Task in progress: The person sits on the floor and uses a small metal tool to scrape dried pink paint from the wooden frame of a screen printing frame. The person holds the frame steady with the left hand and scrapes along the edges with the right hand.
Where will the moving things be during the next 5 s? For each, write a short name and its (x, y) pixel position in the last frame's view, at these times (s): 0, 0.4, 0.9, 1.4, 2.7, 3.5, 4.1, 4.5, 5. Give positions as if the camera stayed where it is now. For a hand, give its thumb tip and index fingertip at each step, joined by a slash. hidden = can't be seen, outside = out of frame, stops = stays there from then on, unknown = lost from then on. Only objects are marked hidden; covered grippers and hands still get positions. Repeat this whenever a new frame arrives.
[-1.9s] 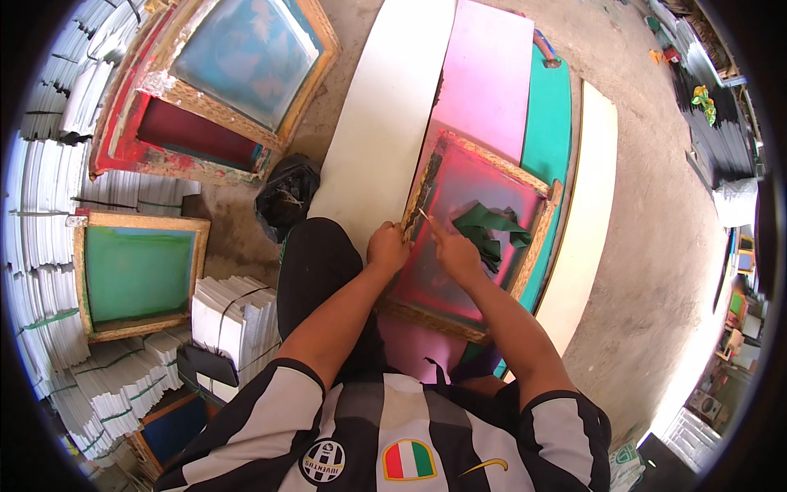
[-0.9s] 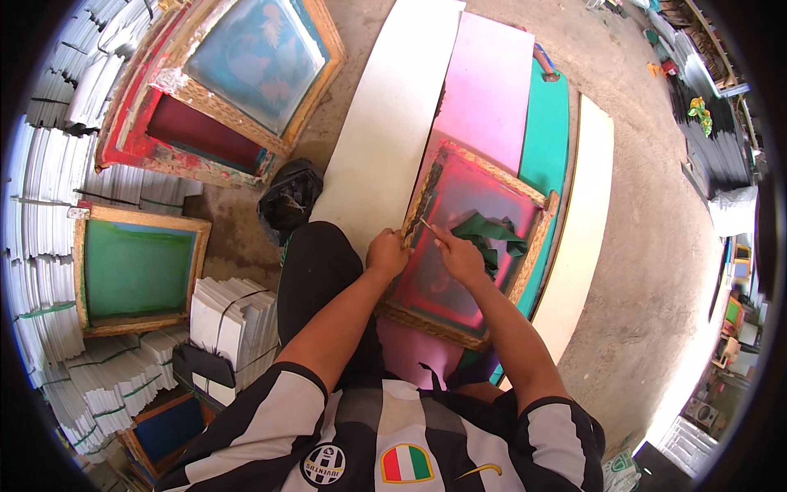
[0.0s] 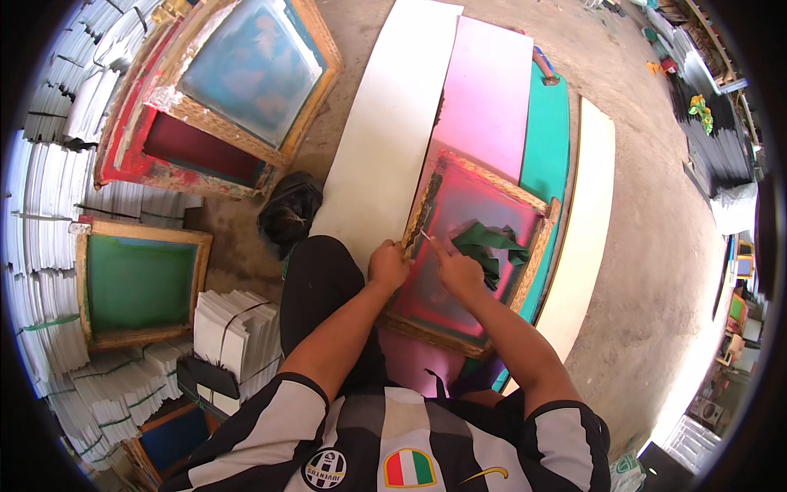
small metal scraping tool with red handle: (429, 239) (429, 239) (426, 237) (482, 246) (583, 286) (580, 283) (555, 265) (585, 276) (575, 267)
left hand: (412, 262)/(401, 253) (412, 262)/(401, 253) (412, 263)/(402, 253) (423, 251)/(412, 240) (409, 242)/(397, 226) (402, 254)/(395, 236) (410, 248)/(405, 232) (418, 245)/(414, 228) (419, 244)/(413, 226)
right hand: (439, 259)/(436, 242) (442, 257)/(437, 240) (434, 252)/(431, 234) (483, 263)/(490, 246) (575, 287)/(584, 285) (574, 287)/(583, 284) (541, 265)/(547, 273) (579, 276)/(589, 277) (568, 269)/(577, 267)

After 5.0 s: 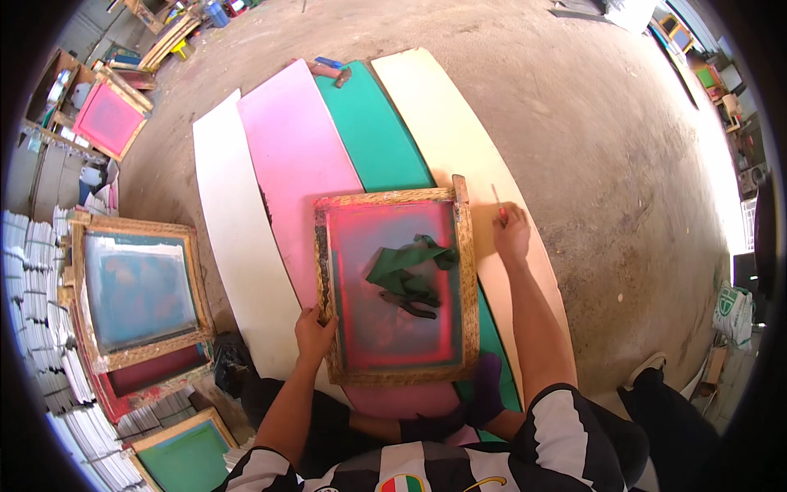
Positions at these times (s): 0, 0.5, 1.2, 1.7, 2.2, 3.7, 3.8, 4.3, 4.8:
wooden screen printing frame with pink mesh: (396, 287) (399, 273) (409, 283) (408, 285) (398, 294) (391, 306) stops
small metal scraping tool with red handle: (500, 208) (474, 264) (415, 290) (382, 309) (370, 313) (364, 314) (365, 317) stops
left hand: (336, 319)/(321, 308) (346, 315)/(329, 298) (354, 327)/(341, 315) (353, 326)/(342, 319) (354, 333)/(340, 327) (339, 375)/(333, 376) (343, 376)/(336, 375) (319, 379)/(304, 372) (319, 368)/(308, 361)
right hand: (495, 217)/(503, 206) (466, 271)/(478, 259) (409, 304)/(426, 296) (379, 322)/(391, 306) (378, 322)/(374, 308) (374, 325)/(366, 307) (373, 328)/(365, 309) (376, 327)/(370, 310) (379, 331)/(373, 313)

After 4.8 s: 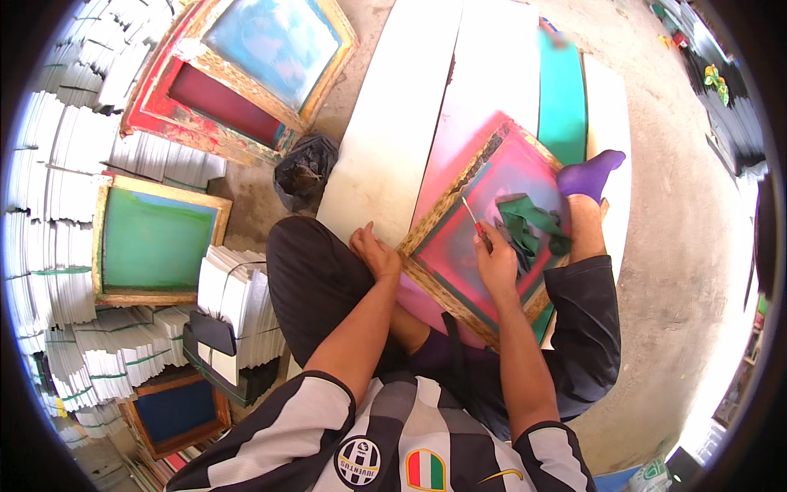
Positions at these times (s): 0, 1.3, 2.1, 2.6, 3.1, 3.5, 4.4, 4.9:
small metal scraping tool with red handle: (477, 225) (480, 204) stops
right hand: (479, 239)/(484, 222) (484, 219)/(485, 205) (482, 221)/(482, 205) (483, 221)/(482, 202) (484, 218)/(481, 201) (488, 211)/(482, 209) (482, 225)/(482, 207) (480, 221)/(479, 203)

